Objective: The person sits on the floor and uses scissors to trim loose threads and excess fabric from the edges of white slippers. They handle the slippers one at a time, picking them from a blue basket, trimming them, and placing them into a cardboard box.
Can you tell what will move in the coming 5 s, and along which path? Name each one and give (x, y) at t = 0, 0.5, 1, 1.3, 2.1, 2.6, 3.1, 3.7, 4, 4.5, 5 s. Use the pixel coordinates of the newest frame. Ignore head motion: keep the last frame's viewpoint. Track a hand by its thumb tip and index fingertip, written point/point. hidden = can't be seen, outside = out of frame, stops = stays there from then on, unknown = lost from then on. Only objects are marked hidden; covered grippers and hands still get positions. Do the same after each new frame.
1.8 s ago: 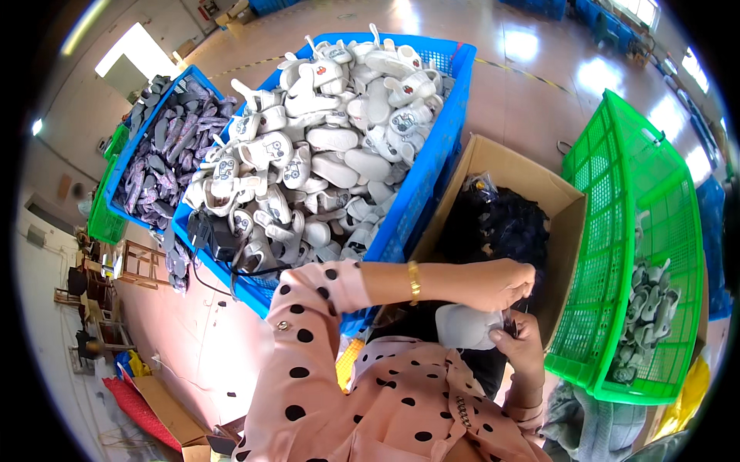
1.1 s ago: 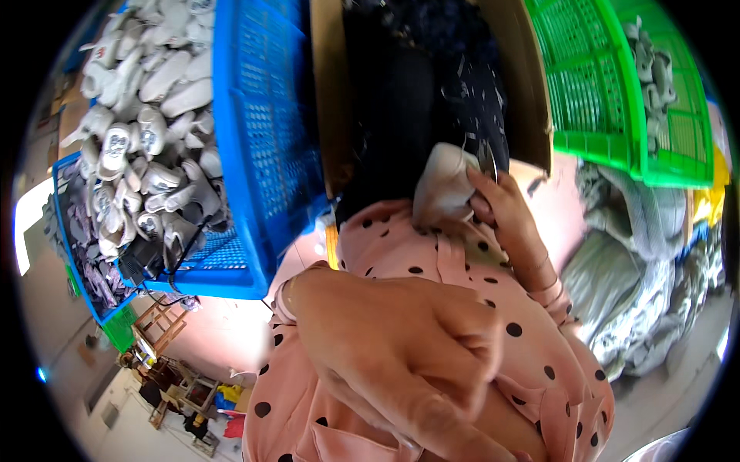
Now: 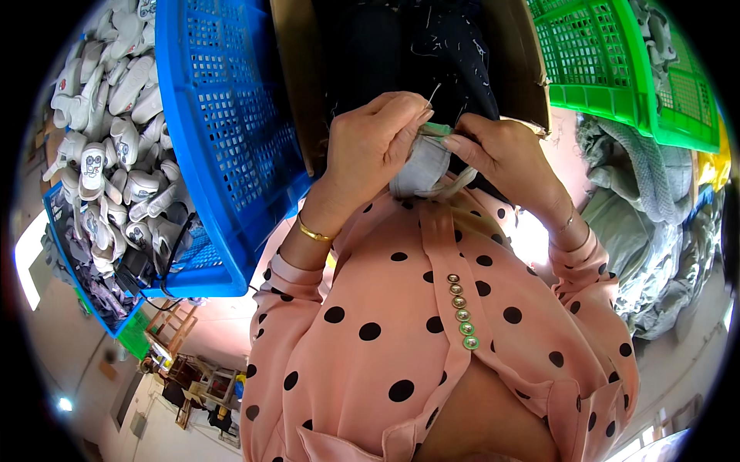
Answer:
white slipper with cartoon print: (421, 165) (423, 156) (445, 164) (447, 161) (451, 162) (451, 162) (440, 164) (452, 164) (455, 170) (462, 168) (444, 160)
small metal thread snips: (441, 129) (442, 115) (457, 115) (479, 120) (481, 132) (466, 124) (459, 126) (479, 130) (480, 136) (467, 120) (453, 104)
left hand: (429, 115)/(426, 108) (412, 109)/(413, 87) (443, 169)/(460, 131) (427, 142)/(429, 133) (436, 146)/(435, 136) (434, 136)/(427, 138) (401, 156)/(408, 143) (442, 139)/(422, 143) (459, 117)/(456, 144) (459, 121)/(450, 149) (405, 171)/(422, 137)
right hand: (443, 142)/(470, 144) (446, 124)/(459, 137) (458, 148)/(457, 112) (462, 140)/(470, 118) (459, 144)/(463, 128) (455, 145)/(463, 123) (449, 146)/(462, 131) (457, 144)/(470, 129) (465, 149)/(479, 131) (475, 152)/(502, 143) (449, 114)/(480, 110)

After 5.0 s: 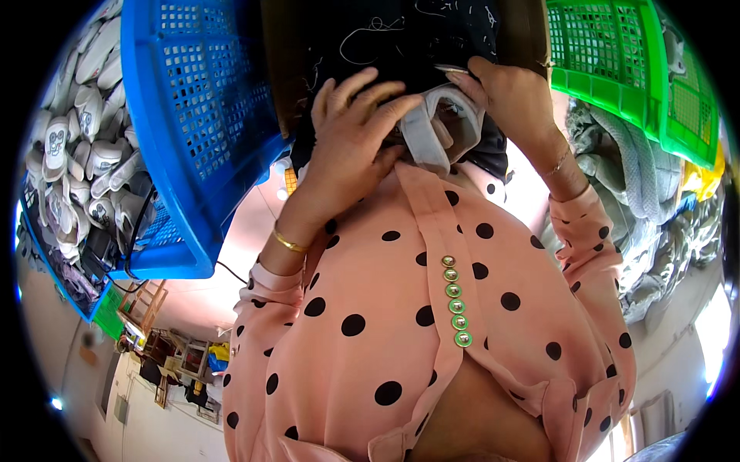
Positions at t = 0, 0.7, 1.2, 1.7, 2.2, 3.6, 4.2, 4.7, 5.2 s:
white slipper with cartoon print: (439, 129) (423, 168) (425, 172) (431, 175) (433, 176) (419, 171) (414, 186) (417, 188) (422, 189)
small metal thread snips: (454, 70) (476, 117) (488, 101) (468, 105) (479, 85) (468, 63) (439, 137) (441, 140) (463, 105)
left hand: (394, 138)/(419, 102) (422, 120)/(419, 125) (425, 109)/(432, 111) (426, 116)/(436, 124) (431, 125)/(433, 141) (426, 106)/(431, 114) (416, 118)/(417, 130) (422, 120)/(421, 130) (423, 124)/(425, 136)
right hand: (450, 80)/(484, 80) (441, 131)/(445, 115) (471, 123)/(491, 104) (464, 123)/(508, 117) (469, 109)/(489, 106) (451, 72)/(458, 72) (440, 157)/(482, 140) (447, 160)/(487, 148) (448, 127)/(461, 116)

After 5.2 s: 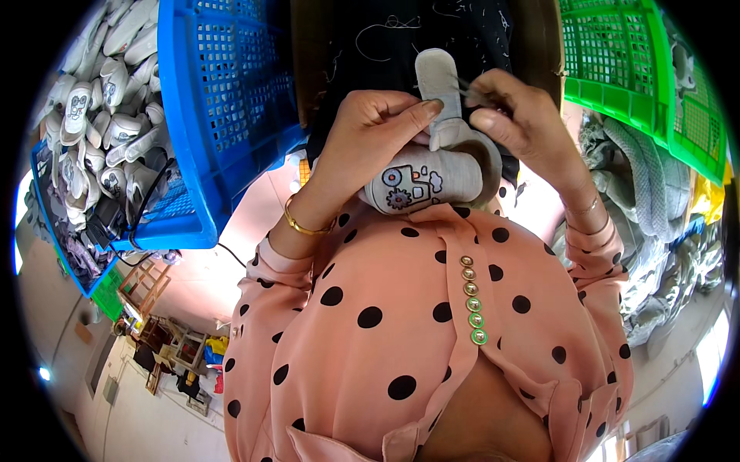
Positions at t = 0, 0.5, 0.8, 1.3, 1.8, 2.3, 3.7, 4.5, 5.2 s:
white slipper with cartoon print: (434, 173) (432, 159) (441, 155) (434, 172) (436, 174) (433, 174) (460, 110) (475, 136) (454, 140)
small metal thread snips: (476, 96) (474, 74) (473, 67) (465, 125) (462, 126) (461, 128) (506, 44) (502, 42) (492, 107)
left hand: (437, 110)/(439, 124) (388, 81)/(393, 95) (419, 123)/(423, 109) (429, 139)/(434, 129) (430, 141)/(435, 131) (429, 142)/(432, 131) (446, 79)/(445, 59) (467, 118)/(467, 106) (443, 97)/(448, 102)
right hand: (461, 114)/(474, 107) (452, 95)/(444, 103) (451, 86)/(445, 97) (464, 141)/(503, 129) (462, 141)/(502, 133) (460, 146)/(499, 136) (481, 49)/(471, 67) (481, 64)/(452, 70) (489, 123)/(528, 117)

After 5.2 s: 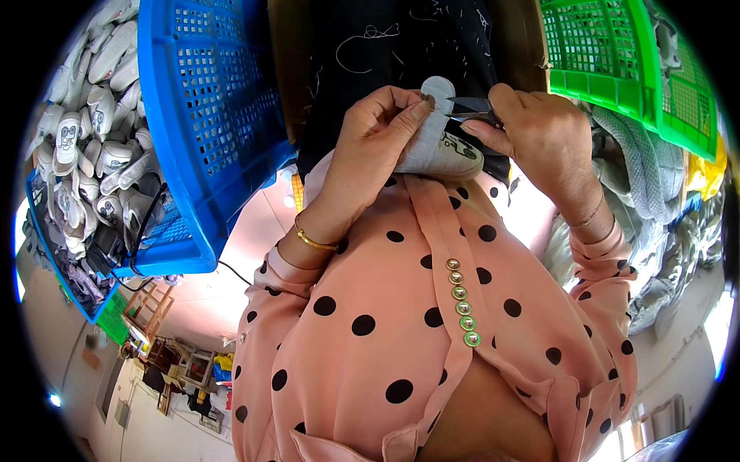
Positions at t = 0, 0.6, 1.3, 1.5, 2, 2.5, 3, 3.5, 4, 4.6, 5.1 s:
white slipper with cartoon print: (438, 148) (439, 149) (437, 145) (436, 146) (438, 148) (421, 140) (426, 142) (422, 141) (422, 145) (422, 147) (416, 136)
small metal thread snips: (474, 111) (466, 107) (464, 111) (464, 112) (466, 78) (470, 72) (466, 69) (464, 99) (459, 96) (454, 93) (477, 72)
left hand: (424, 106)/(430, 110) (431, 107)/(436, 112) (426, 103)/(432, 108) (427, 105)/(433, 109) (433, 106)/(437, 110) (372, 61)/(346, 28) (400, 88)/(389, 72) (408, 87)/(413, 93) (402, 87)/(409, 100) (397, 87)/(407, 100) (396, 82)/(406, 86)

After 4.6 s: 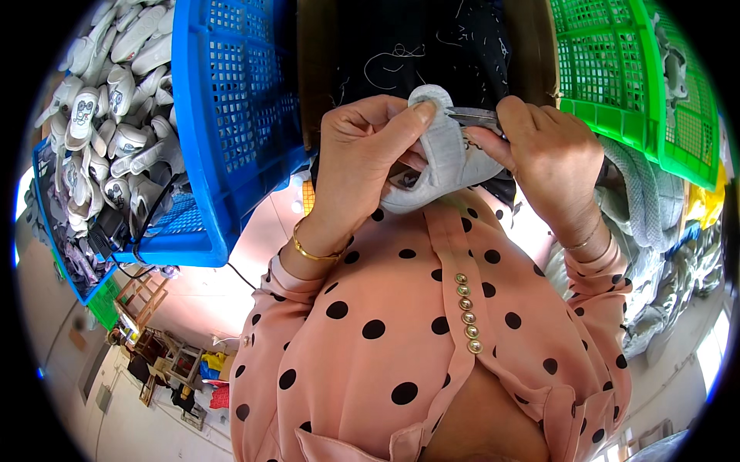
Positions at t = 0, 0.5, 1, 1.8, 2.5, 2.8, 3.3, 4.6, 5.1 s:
white slipper with cartoon print: (443, 165) (438, 155) (440, 155) (444, 140) (443, 116) (449, 104) (465, 124) (439, 83) (455, 49)
small metal thread snips: (475, 118) (499, 101) (465, 102) (479, 73) (523, 47) (524, 35) (510, 21) (538, 44) (541, 34)
left hand: (426, 107)/(433, 120) (426, 103)/(432, 107) (428, 104)/(434, 112) (442, 83)/(446, 90) (384, 81)/(385, 84) (383, 74)/(358, 39) (456, 110)/(455, 96) (394, 51)/(398, 53) (425, 109)/(458, 89)
right hand: (470, 135)/(520, 138) (468, 126)/(497, 98) (466, 100)/(478, 79) (461, 88)/(462, 91) (496, 59)/(488, 71) (504, 51)/(505, 78) (490, 34)/(488, 56) (521, 43)/(518, 45) (520, 43)/(505, 49)

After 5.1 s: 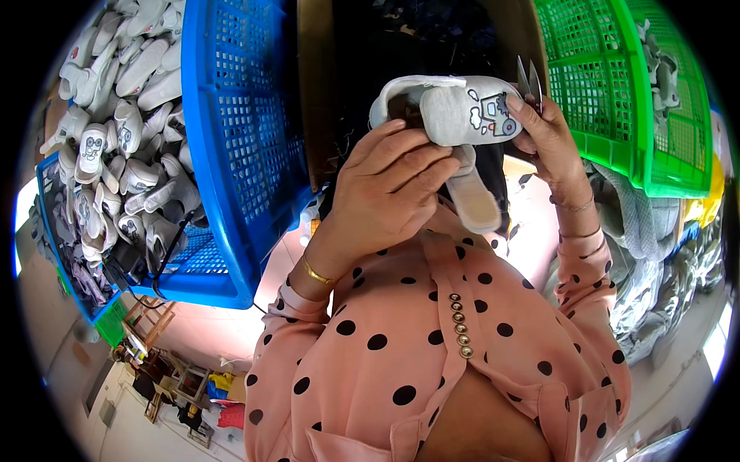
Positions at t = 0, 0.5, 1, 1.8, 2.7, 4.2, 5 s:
white slipper with cartoon print: (449, 112) (447, 119) (426, 144) (437, 192) (427, 194) stops
small metal thread snips: (530, 85) (535, 152) (519, 161) (499, 172) (448, 197) (436, 198) (441, 206)
left hand: (422, 176)/(451, 158) (421, 166)/(409, 126) (446, 187)/(433, 150) (396, 202)/(405, 188) (399, 194)/(404, 181) (411, 213)/(405, 213) (416, 201)/(417, 204)
right hand: (510, 98)/(495, 101) (498, 142)/(507, 103) (466, 180)/(481, 137) (473, 188)/(462, 159) (444, 210)/(471, 190) (439, 212)/(463, 191) (442, 213)/(467, 199)

